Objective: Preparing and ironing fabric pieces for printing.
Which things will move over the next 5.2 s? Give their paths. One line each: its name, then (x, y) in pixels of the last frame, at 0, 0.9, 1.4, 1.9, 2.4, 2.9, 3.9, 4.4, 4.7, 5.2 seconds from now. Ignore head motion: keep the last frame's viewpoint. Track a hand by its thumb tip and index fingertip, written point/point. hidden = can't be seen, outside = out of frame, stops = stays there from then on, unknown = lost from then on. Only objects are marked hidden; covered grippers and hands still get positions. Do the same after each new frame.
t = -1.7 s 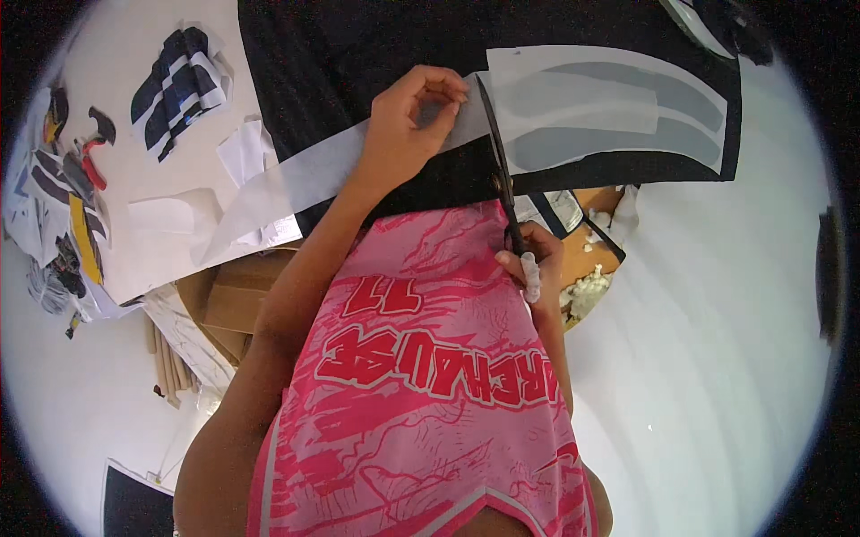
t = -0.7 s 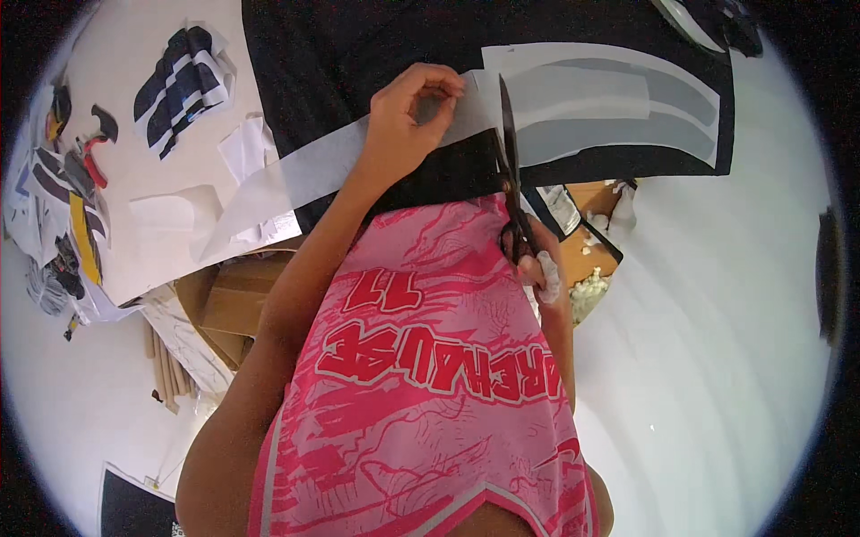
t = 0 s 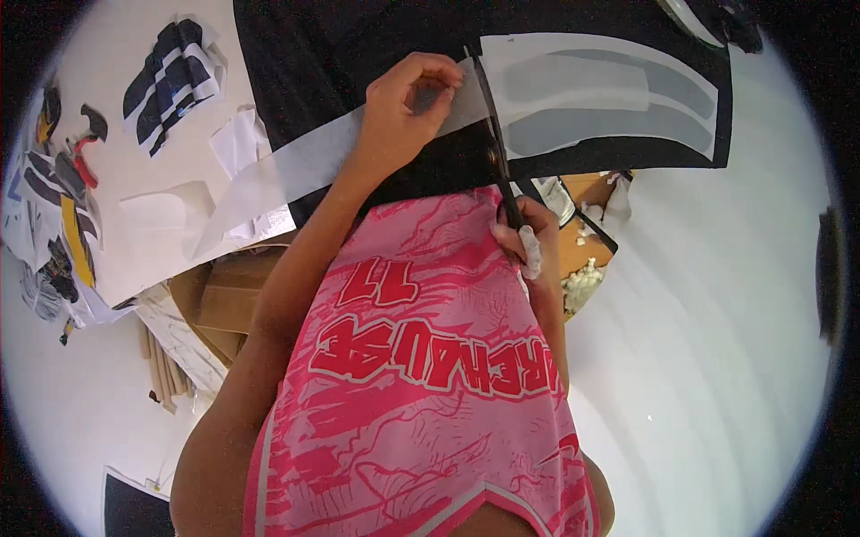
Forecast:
large black scissors with cloth-wrapped handle: (500, 161) (693, 204) outside outside stops
black and chrome clothes iron: (705, 19) (705, 19) (705, 19) (705, 19) (705, 19) (705, 19) (705, 19) (705, 19) (706, 20) (714, 35)
long translucent interfacing strip: (312, 161) (313, 163) (292, 178) (350, 165) (345, 170) stops
short translucent interfacing piece: (567, 87) (567, 87) (567, 87) (569, 85) (581, 89) (583, 88) (616, 96) (601, 86) stops
left hand: (448, 94)/(454, 78) (430, 117)/(419, 85) (423, 136)/(408, 112) (544, 73)/(532, 49) (551, 87)/(536, 63) (557, 92)/(542, 71) (558, 112)/(563, 97) (572, 119)/(581, 109) (549, 146)/(558, 137) (596, 152)/(597, 102)
right hand: (488, 232)/(502, 226) (663, 231)/(665, 240) (630, 33)/(619, 3) (674, 104)/(680, 99) (683, 107)/(683, 101) (684, 101)/(684, 94) (667, 141)/(673, 121) unknown

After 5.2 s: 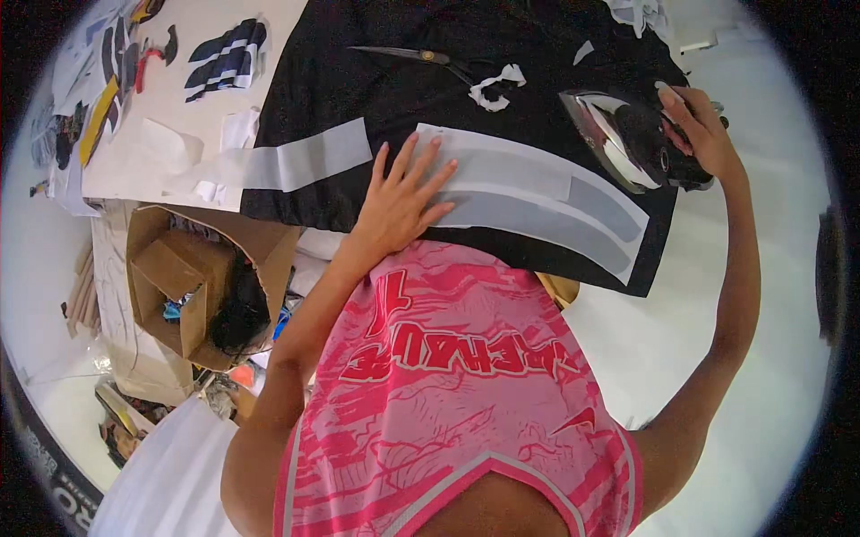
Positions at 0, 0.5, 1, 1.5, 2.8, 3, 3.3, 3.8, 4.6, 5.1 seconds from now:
black and chrome clothes iron: (632, 137) (614, 155) (598, 163) (616, 172) (619, 174) (616, 176) (604, 175) (602, 165) (390, 152) (346, 154)
long translucent interfacing strip: (277, 166) (277, 166) (277, 166) (277, 166) (277, 166) (277, 166) (277, 166) (277, 166) (277, 166) (260, 176)
left hand: (446, 203)/(451, 161) (448, 212)/(459, 172) (441, 196)/(446, 158) (428, 171)/(419, 158) (422, 158)/(413, 155) (412, 158)/(399, 146) (492, 234)/(506, 202) (491, 236)/(507, 198) (378, 202)/(374, 177) (323, 176)/(311, 150)
right hand: (663, 94)/(659, 94) (640, 122)/(644, 120) (632, 132)/(639, 123) (641, 137)/(657, 161) (642, 145)/(656, 166) (642, 147)/(656, 167) (645, 149)/(651, 153) (634, 139)/(651, 163) (456, 138)/(499, 119) (419, 147)/(466, 122)

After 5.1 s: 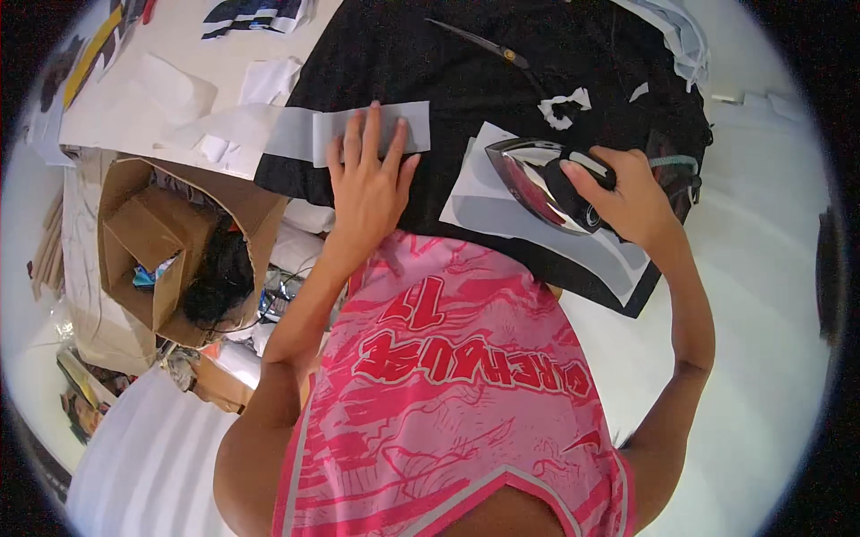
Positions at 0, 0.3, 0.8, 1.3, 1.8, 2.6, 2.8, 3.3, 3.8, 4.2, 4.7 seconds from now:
black and chrome clothes iron: (554, 183) (555, 183) (540, 182) (519, 174) (523, 158) (571, 151) (579, 158) (597, 179) (593, 181) stops
left hand: (412, 158)/(407, 125) (415, 166)/(411, 129) (415, 164)/(415, 127) (408, 162)/(402, 124) (394, 149)/(391, 115) (661, 154)/(655, 133) (658, 141)/(650, 124) (666, 159)/(653, 142) (661, 152)/(650, 138) (663, 164)/(648, 147) (663, 147)/(648, 137)
right hand: (563, 176)/(590, 159) (564, 177)/(593, 159) (547, 183)/(575, 166) (503, 177)/(539, 162) (495, 189)/(535, 155) (543, 171)/(565, 124) (540, 171)/(557, 127) (541, 197)/(556, 150) (540, 186)/(560, 153) (537, 191)/(555, 155) (535, 181)/(553, 143)

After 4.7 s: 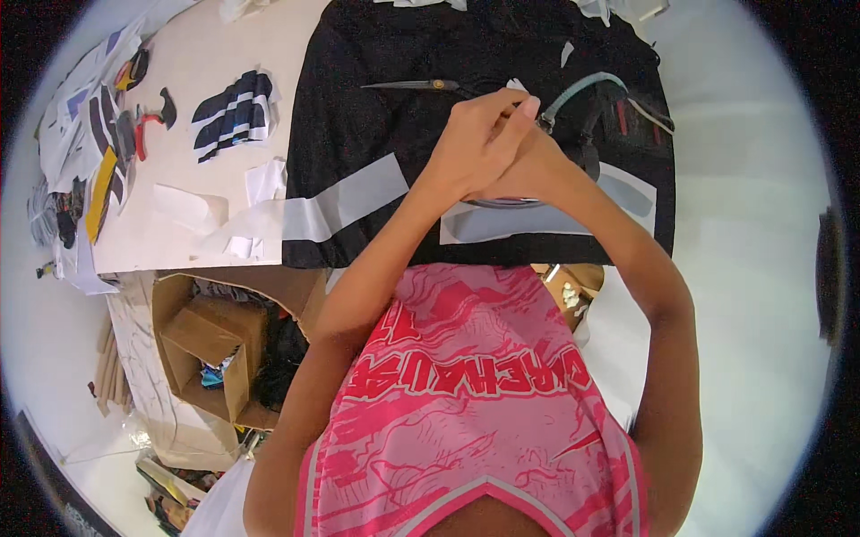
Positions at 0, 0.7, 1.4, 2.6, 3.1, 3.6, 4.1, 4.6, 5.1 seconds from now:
black and chrome clothes iron: (501, 166) (496, 172) (578, 163) (559, 199) (556, 191) (563, 187) (573, 188) stops
left hand: (527, 102)/(529, 99) (519, 105)/(518, 100) (442, 235)/(442, 208) (456, 255)/(464, 220) (451, 240)/(451, 211) (445, 190)/(442, 176) (454, 182)/(439, 181) (433, 162)/(434, 167) (454, 175)/(448, 174)
right hand: (466, 186)/(469, 149) (463, 196)/(463, 157) (582, 148)/(607, 127) (553, 204)/(572, 168) (560, 190)/(569, 166) (562, 183)/(577, 160) (566, 185)/(582, 160) (565, 186)/(579, 153) (566, 184)/(585, 161)

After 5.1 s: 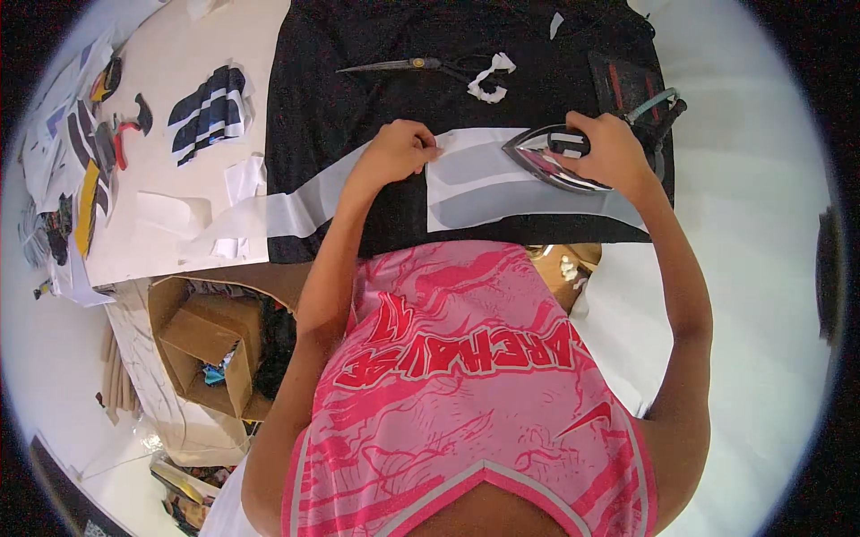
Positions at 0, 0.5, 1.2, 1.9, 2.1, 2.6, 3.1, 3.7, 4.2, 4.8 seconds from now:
black and chrome clothes iron: (564, 156) (567, 159) (570, 154) (606, 146) (647, 126) (661, 88) (673, 82) (680, 93) stops
long translucent interfacing strip: (290, 213) (290, 213) (290, 213) (290, 213) (290, 213) (290, 213) (270, 224) (268, 223) (347, 201) (488, 151)
left hand: (439, 151)/(433, 151) (444, 153)/(435, 144) (443, 154)/(431, 142) (446, 205)/(445, 191) (455, 208)/(453, 193) (459, 213)/(452, 202) (334, 196)/(323, 194) (315, 196)/(297, 187) (388, 186)/(378, 183) (532, 140)/(517, 136)
right hand: (556, 154)/(574, 131) (558, 157)/(575, 131) (577, 150)/(581, 124) (623, 122)/(632, 111) (657, 98)/(661, 96) (673, 67)/(680, 68) (700, 87)/(699, 84) (526, 125)/(528, 102) (473, 167)/(474, 152) (656, 172)/(654, 179)

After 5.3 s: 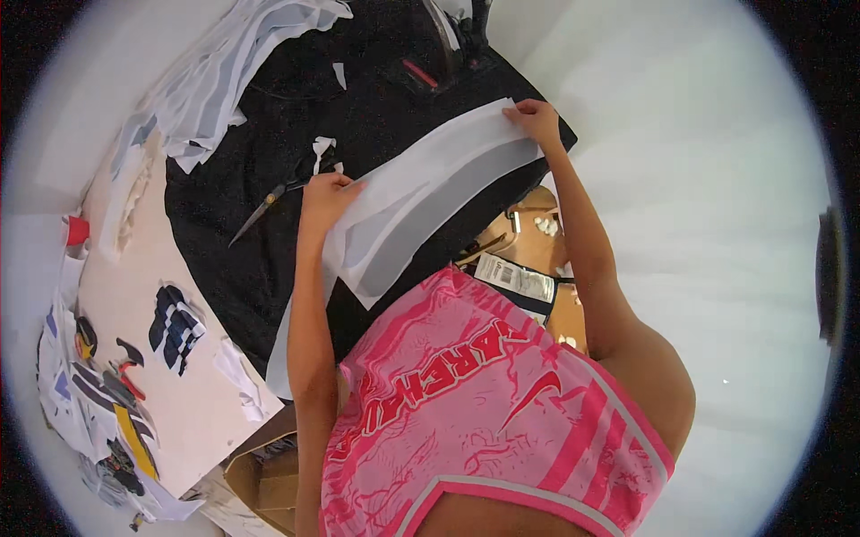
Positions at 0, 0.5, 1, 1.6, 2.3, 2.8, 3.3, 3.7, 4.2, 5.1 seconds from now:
large black scissors with cloth-wrapped handle: (277, 193) (277, 193) (277, 193) (279, 190) (500, 215) (484, 234) (485, 238) (478, 230) (473, 227) (454, 211)
long translucent interfacing strip: (343, 222) (343, 230) (331, 247) (306, 277) (329, 227) (335, 220) (344, 210) (354, 210) (350, 216) (324, 267)
left hand: (362, 185)/(351, 187) (362, 195)/(349, 198) (345, 205)/(331, 202) (253, 241)/(244, 239) (399, 208)/(395, 199) (403, 192)/(391, 159) (390, 180)/(375, 167) (391, 158)/(386, 161) (392, 154)/(388, 160) (317, 182)/(318, 183)
right hand: (507, 112)/(515, 113) (508, 109)/(516, 109) (496, 105)/(506, 101) (320, 180)/(305, 172) (525, 245)/(516, 250) (502, 268)/(507, 276) (503, 278)/(503, 264) (503, 255)/(497, 269) (499, 247)/(495, 261) (471, 245)/(492, 249)

